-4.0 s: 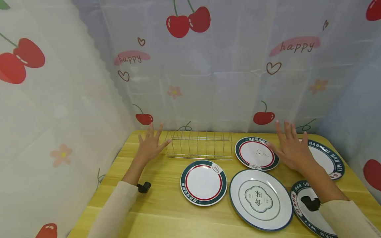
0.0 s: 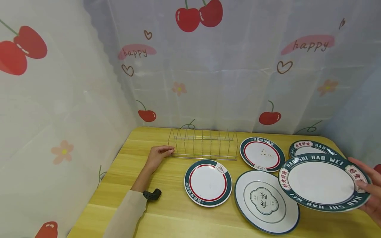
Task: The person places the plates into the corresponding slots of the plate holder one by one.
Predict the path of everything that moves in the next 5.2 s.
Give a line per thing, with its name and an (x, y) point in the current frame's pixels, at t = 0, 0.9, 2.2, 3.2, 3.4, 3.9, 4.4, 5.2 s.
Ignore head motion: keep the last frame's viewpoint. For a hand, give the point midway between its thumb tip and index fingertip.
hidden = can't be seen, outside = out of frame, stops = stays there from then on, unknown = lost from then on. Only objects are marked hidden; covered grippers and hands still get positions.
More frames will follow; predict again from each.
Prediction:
small green-rimmed oval plate with lettering: (323, 182) (255, 152) (198, 130) (184, 132) stops
right hand: (354, 168) (279, 137) (210, 114) (183, 119) (182, 121) (184, 122) (201, 123) (246, 134)

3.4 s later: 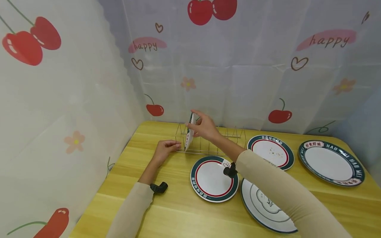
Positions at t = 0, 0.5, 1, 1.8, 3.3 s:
right hand: (190, 117) (193, 118) (210, 119) (257, 132) (355, 145)

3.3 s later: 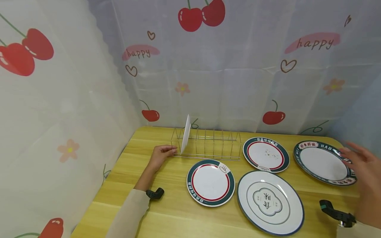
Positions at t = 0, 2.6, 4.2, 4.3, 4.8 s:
large green-rimmed oval plate with lettering: (326, 163) (322, 160) (320, 140) (318, 138) (304, 133)
right hand: (347, 145) (348, 160) (350, 135) (349, 133) (333, 128)

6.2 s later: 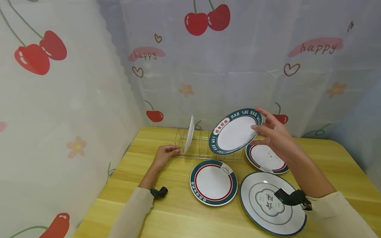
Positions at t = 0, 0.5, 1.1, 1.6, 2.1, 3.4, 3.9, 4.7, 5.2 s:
large green-rimmed oval plate with lettering: (235, 132) (217, 128) (203, 128) (198, 130) stops
right hand: (255, 115) (229, 111) (207, 113) (197, 114) (195, 120) (256, 146) (280, 163) (292, 190) (291, 191)

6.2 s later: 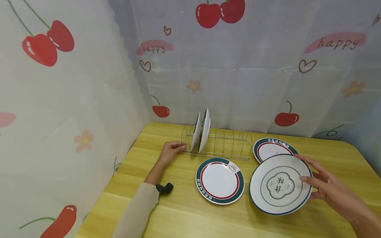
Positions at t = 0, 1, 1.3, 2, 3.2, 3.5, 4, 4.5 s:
white plate with Chinese characters in the center: (281, 184) (260, 148) (250, 138) (226, 127) (213, 131) stops
right hand: (300, 165) (278, 131) (266, 120) (234, 110) (213, 118) (222, 122) (258, 124) (283, 129)

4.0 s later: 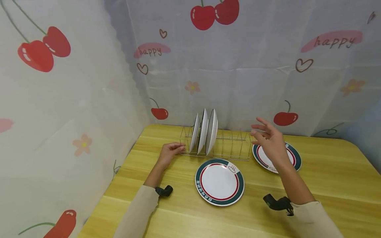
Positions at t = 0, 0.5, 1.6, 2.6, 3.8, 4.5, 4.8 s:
speckled round plate with green rim and red ring: (277, 157) (277, 157) (279, 156) (289, 154) (270, 135) (242, 136) (232, 134)
right hand: (255, 124) (280, 128) (298, 156) (300, 142) (285, 129) (252, 123) (238, 120)

